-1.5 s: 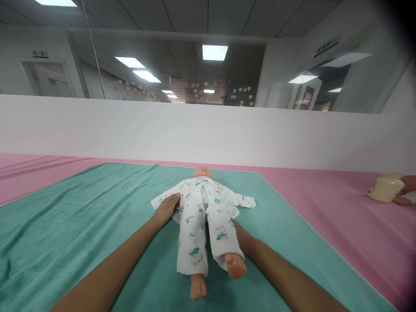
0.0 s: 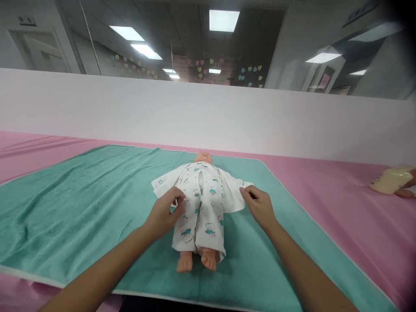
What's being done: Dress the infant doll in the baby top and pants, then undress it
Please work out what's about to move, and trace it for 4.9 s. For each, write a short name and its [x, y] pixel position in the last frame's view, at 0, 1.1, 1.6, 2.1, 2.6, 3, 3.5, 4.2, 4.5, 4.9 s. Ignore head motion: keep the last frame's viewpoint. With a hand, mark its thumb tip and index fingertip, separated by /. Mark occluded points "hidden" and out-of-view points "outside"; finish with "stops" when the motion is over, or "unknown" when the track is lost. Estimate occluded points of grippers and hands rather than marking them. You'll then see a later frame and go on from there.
left hand: [180, 202]/[182, 204] [183, 264]/[185, 250] [176, 269]/[183, 268] [167, 269]/[176, 259] [170, 287]/[176, 271] [171, 279]/[183, 262] [181, 286]/[198, 273] [215, 265]/[219, 259] [213, 265]/[228, 249] [207, 268]/[224, 253]
right hand: [242, 191]/[248, 202] [187, 259]/[186, 261] [186, 275]/[194, 281] [189, 278]/[182, 271] [191, 294]/[183, 291] [188, 301]/[180, 303] [230, 263]/[234, 271] [225, 270]/[227, 279] [238, 280]/[240, 285] [237, 280]/[236, 285]

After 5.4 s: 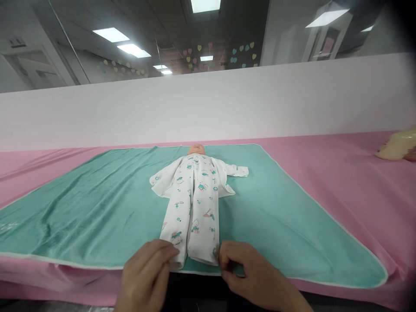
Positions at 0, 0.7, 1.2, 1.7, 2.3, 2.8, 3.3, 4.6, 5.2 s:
white printed baby top: [219, 171] [217, 167] [218, 167] [194, 161] [197, 163] [202, 167] [190, 166] [197, 173] [198, 173]
left hand: [165, 259]/[177, 256] [170, 166]/[166, 172] [170, 171]/[170, 171] [164, 167]/[164, 162] [163, 165]/[166, 159] [173, 168]/[176, 171] [182, 177]/[184, 171] [193, 154]/[193, 154] [193, 157]/[197, 151]
right hand: [228, 274]/[229, 278] [219, 171]/[222, 174] [224, 158]/[227, 162] [192, 176]/[191, 168] [196, 180]/[193, 181] [206, 169]/[202, 167] [185, 164]/[186, 159] unknown

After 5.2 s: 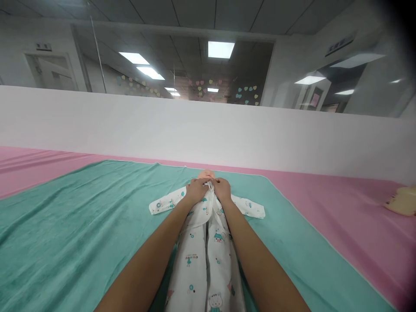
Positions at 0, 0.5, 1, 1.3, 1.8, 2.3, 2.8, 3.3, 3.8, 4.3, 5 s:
left hand: [207, 187]/[211, 180] [204, 183]/[206, 180] [206, 184]/[205, 181] [206, 184]/[207, 185] [204, 184]/[204, 186] [206, 184]/[206, 185] [205, 182]/[206, 185] [205, 183]/[206, 184] stops
right hand: [213, 179]/[214, 187] [214, 180]/[214, 188] [211, 180]/[210, 186] stops

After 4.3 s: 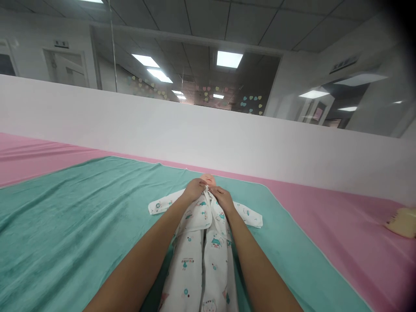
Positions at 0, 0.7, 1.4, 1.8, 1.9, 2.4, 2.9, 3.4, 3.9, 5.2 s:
left hand: [204, 188]/[207, 185] [204, 187]/[206, 185] [204, 189]/[201, 183] [205, 189]/[202, 184] [205, 189]/[202, 184] [204, 188]/[203, 184] [205, 187]/[207, 186] [205, 189]/[209, 186] [203, 203]/[206, 193] [199, 227]/[204, 229]
right hand: [211, 189]/[208, 190] [212, 189]/[208, 189] [212, 188]/[209, 190] [212, 187]/[209, 190] [212, 187]/[209, 190] [213, 187]/[211, 193] [213, 187]/[211, 194] [209, 201]/[209, 192] [203, 221]/[209, 200] [223, 231]/[217, 223]

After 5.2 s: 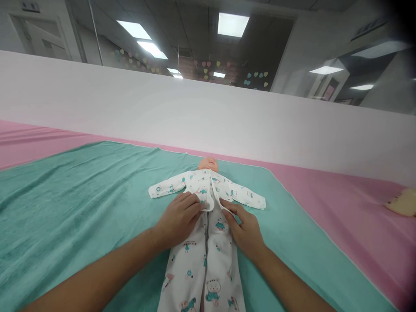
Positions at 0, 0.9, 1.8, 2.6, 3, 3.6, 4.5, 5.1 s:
white printed baby top: [207, 188] [209, 192] [205, 198] stops
left hand: [201, 210]/[206, 211] [194, 224]/[197, 229] [213, 178]/[211, 182] [212, 177]/[210, 181] [212, 178]/[210, 180] [212, 178]/[210, 182] [209, 183]/[213, 178] [209, 181]/[212, 177]
right hand: [226, 213]/[220, 206] [217, 221]/[215, 224] [209, 182]/[216, 190] [216, 178]/[216, 183] [215, 179]/[215, 185] [216, 179]/[217, 186] [213, 186]/[217, 182] [213, 180]/[215, 178]

